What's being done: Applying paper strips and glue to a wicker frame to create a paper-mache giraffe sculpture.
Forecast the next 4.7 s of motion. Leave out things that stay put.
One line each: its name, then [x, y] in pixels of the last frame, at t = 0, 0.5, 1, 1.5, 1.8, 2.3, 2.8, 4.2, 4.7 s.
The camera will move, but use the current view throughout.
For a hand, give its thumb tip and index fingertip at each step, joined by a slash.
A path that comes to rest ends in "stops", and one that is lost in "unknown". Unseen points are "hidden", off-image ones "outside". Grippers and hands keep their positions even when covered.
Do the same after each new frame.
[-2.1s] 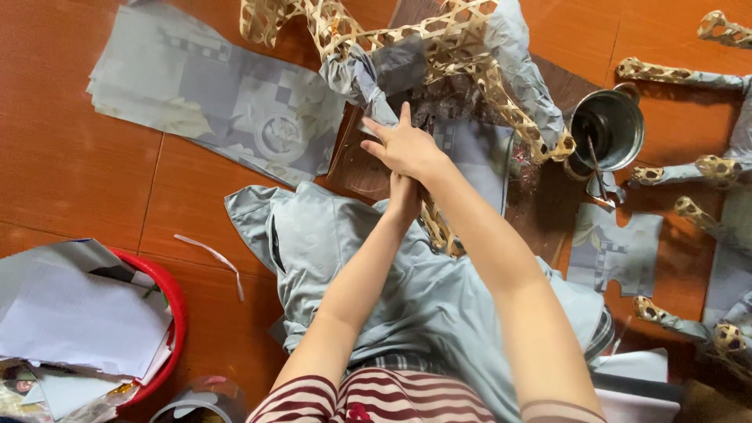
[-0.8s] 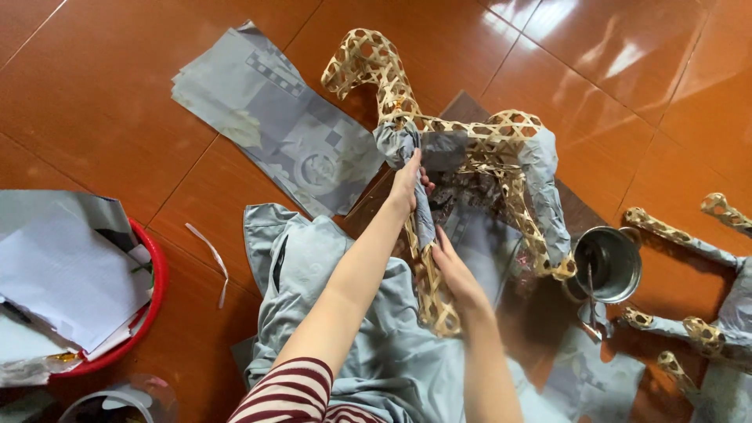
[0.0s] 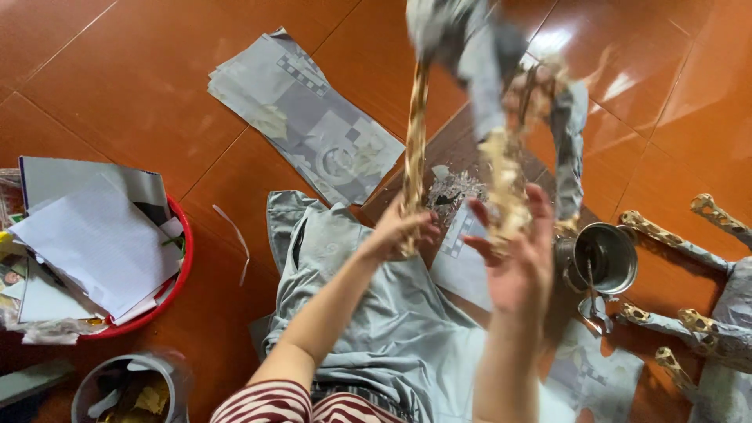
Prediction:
wicker giraffe frame partly covered in paper: [493, 65] [425, 49] [418, 106] [416, 92] stops
thin glue brush: [591, 282] [591, 282] [591, 282] [591, 282] [619, 274] [594, 273] [587, 278] [463, 302] [480, 233]
left hand: [430, 217]/[420, 188] [446, 168]/[444, 143] [422, 215]/[430, 218] [439, 285]/[422, 273] [435, 281]/[429, 266] [431, 276]/[426, 267] [429, 273]/[424, 261] [437, 266]/[442, 269] [428, 266]/[428, 270]
right hand: [502, 227]/[517, 183] [470, 287]/[470, 274] [438, 312]/[436, 321] [534, 283]/[544, 276] [610, 295]/[612, 286] [546, 300]/[552, 291] [553, 304]/[547, 293] [463, 362]/[461, 342] [458, 273]/[462, 261]

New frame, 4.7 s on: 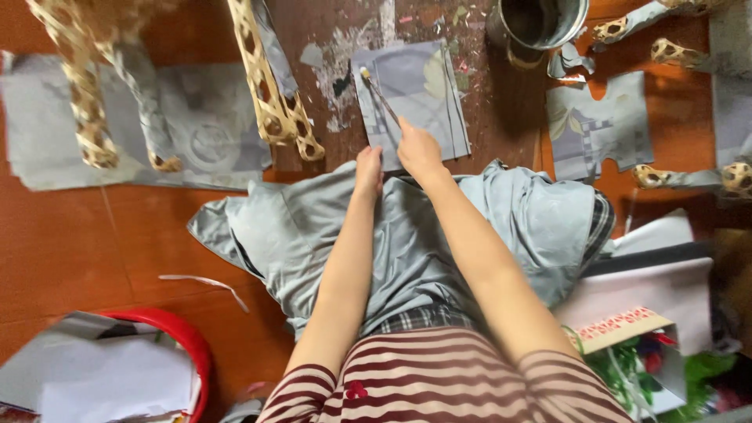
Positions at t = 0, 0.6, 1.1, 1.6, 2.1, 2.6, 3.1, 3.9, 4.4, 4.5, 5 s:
wicker giraffe frame partly covered in paper: [129, 18] [129, 18] [129, 18] [129, 18] [129, 18] outside [167, 79] [228, 89] stops
thin glue brush: [383, 101] [390, 96] [430, 183] [526, 16] [507, 4] stops
grey paper sheet with checkered border: [409, 103] [409, 103] [402, 107] [406, 108] [399, 103] [478, 144] [456, 196] [348, 136] [277, 80] [280, 76] [250, 67]
left hand: [380, 145]/[383, 147] [379, 146]/[384, 145] [373, 149]/[378, 142] [382, 143]/[388, 140] [396, 136]/[403, 132] outside [317, 155]/[313, 141] [290, 176]/[290, 155] [252, 120]/[252, 109] [255, 115]/[256, 106] [271, 119]/[266, 111]
right hand: [406, 137]/[402, 120] [416, 130]/[408, 109] [450, 204]/[447, 202] [515, 41]/[510, 35] [423, 153]/[415, 134] [509, 166]/[510, 164] [525, 216]/[498, 210] [342, 10]/[319, 14] [270, 3]/[289, 8] [275, 1]/[303, 15] [256, 75]/[254, 71]

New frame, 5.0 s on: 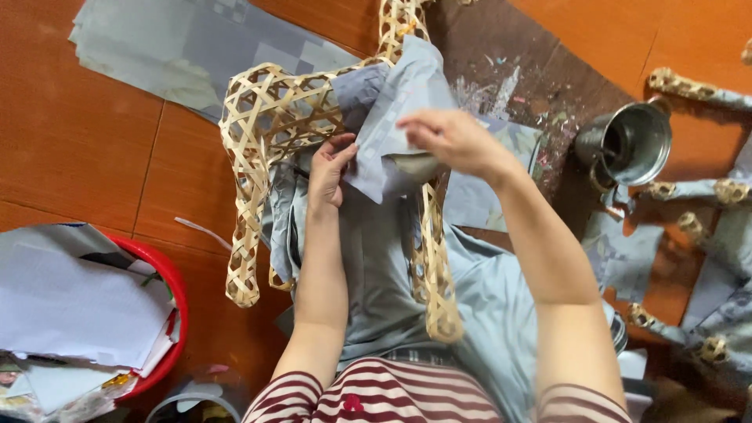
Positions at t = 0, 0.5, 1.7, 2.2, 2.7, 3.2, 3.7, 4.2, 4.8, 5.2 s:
wicker giraffe frame partly covered in paper: [329, 103] [329, 103] [310, 108] [319, 121] [329, 137] [332, 122] [336, 138] [337, 136] [349, 136] [351, 120]
grey paper sheet with checkered border: [402, 120] [424, 146] [380, 125] [391, 127] [406, 159] [415, 159] [426, 177] [418, 139] [431, 156] [445, 124]
left hand: [356, 147]/[352, 137] [349, 147]/[344, 138] [336, 155]/[332, 144] [406, 124]/[386, 126] [384, 138]/[369, 119] [383, 127]/[382, 121] [406, 151]/[402, 141] [369, 168]/[389, 145] [407, 150]/[399, 129] [364, 131]/[400, 153]
right hand: [410, 133]/[403, 124] [425, 257]/[424, 224] [370, 101]/[390, 70] [353, 101]/[384, 86] [384, 231]/[384, 202] [422, 214]/[385, 202] [434, 180]/[410, 163] [374, 176]/[386, 143] [428, 252]/[415, 220] [419, 278]/[401, 239]

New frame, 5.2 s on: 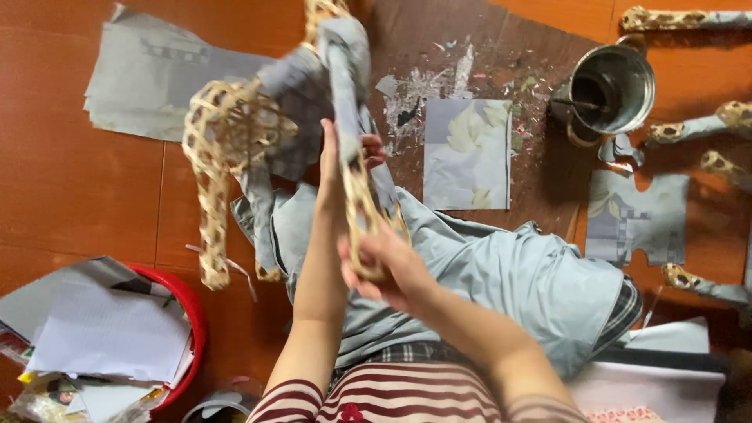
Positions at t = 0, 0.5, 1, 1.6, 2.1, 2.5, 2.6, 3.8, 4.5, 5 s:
wicker giraffe frame partly covered in paper: [276, 108] [206, 0] stops
thin glue brush: [576, 105] [576, 105] [588, 89] [543, 113] [481, 168] [446, 126] [424, 132] [426, 136] [443, 131] [478, 183]
grey paper sheet with checkered border: [345, 88] outside stops
grey paper sheet with leaf print: [466, 154] [466, 154] [466, 154] [434, 134] [435, 137] stops
left hand: [324, 122]/[370, 135] [409, 187]/[405, 172] [418, 189]/[403, 179] [405, 174]/[402, 169] [401, 167]/[408, 171] [406, 173]/[412, 172] stops
right hand: [365, 236]/[354, 206] [469, 109]/[487, 95] [574, 109]/[584, 104] [536, 153]/[529, 140] [499, 210]/[494, 201] [461, 165]/[457, 145] [445, 170]/[437, 146] [443, 179]/[442, 158] [448, 173]/[450, 151] [492, 219]/[491, 204]

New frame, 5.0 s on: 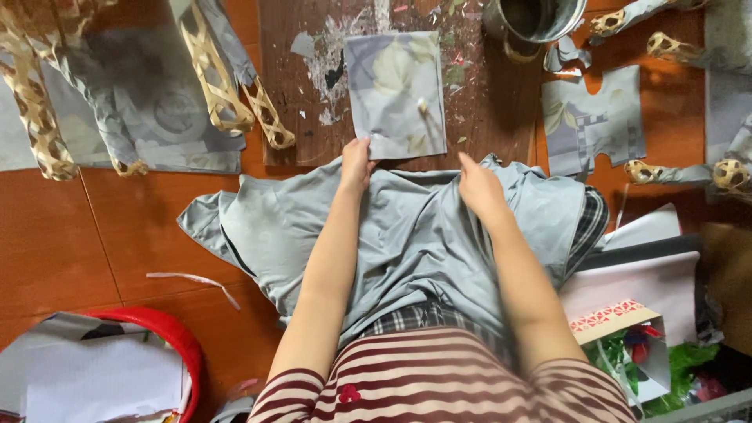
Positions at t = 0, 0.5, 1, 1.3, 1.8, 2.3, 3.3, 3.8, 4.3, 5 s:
wicker giraffe frame partly covered in paper: [82, 21] [82, 21] [82, 21] [82, 21] outside outside outside outside outside outside
thin glue brush: [441, 134] [518, 21] stops
grey paper sheet with leaf print: [396, 95] [390, 98] [382, 93] [377, 119] [421, 79] [367, 201] [343, 147] [328, 160] [293, 119] [285, 95]
left hand: [367, 137]/[373, 137] [366, 135]/[372, 135] [364, 117]/[373, 122] [225, 119]/[232, 116] [30, 36]/[39, 33] [345, 63]/[332, 42] [293, 90]/[285, 65] [289, 107]/[285, 62] [300, 101]/[269, 79] [298, 84]/[230, 76]
right hand: [463, 168]/[459, 154] [514, 38]/[499, 34] [382, 140]/[374, 131] [417, 127]/[418, 125] [439, 139]/[437, 129] [410, 235]/[390, 233] [324, 65]/[321, 53] [309, 120]/[308, 81] [269, 89]/[292, 43] [330, 174]/[320, 131]

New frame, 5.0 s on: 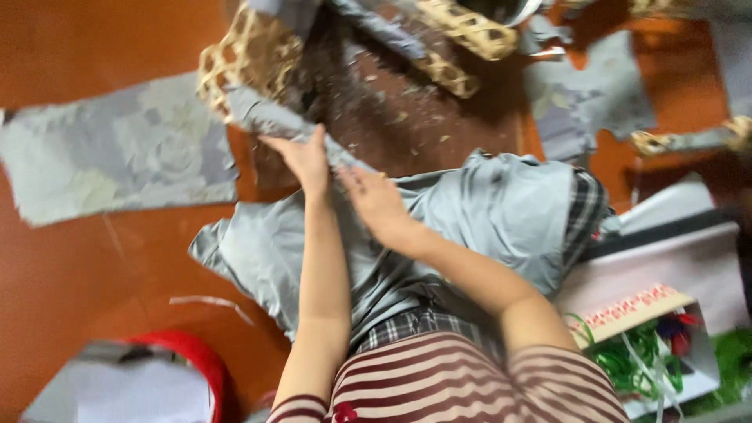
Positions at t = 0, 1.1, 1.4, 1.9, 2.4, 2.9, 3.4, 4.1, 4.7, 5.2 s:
wicker giraffe frame partly covered in paper: [273, 29] [287, 57] [282, 54] [271, 39] outside outside outside outside outside outside
grey paper sheet with leaf print: [308, 141] [327, 152] [318, 139] [331, 136] [260, 59] [297, 104] [294, 106] [289, 99] [253, 39] outside
left hand: [320, 126]/[261, 127] [335, 142]/[337, 140] [301, 148]/[349, 134] [324, 127]/[339, 122] [260, 116]/[282, 102] [324, 150]/[332, 134] [322, 151]/[336, 145] [322, 142]/[336, 135] [276, 123]/[285, 102] [253, 121]/[224, 122]
right hand: [356, 205]/[342, 167] [337, 129]/[338, 132] [321, 157]/[317, 148] [369, 204]/[373, 167] [277, 125]/[281, 99] [491, 23]/[494, 15] [352, 5]/outside [358, 15]/outside outside [368, 139]/[362, 139]

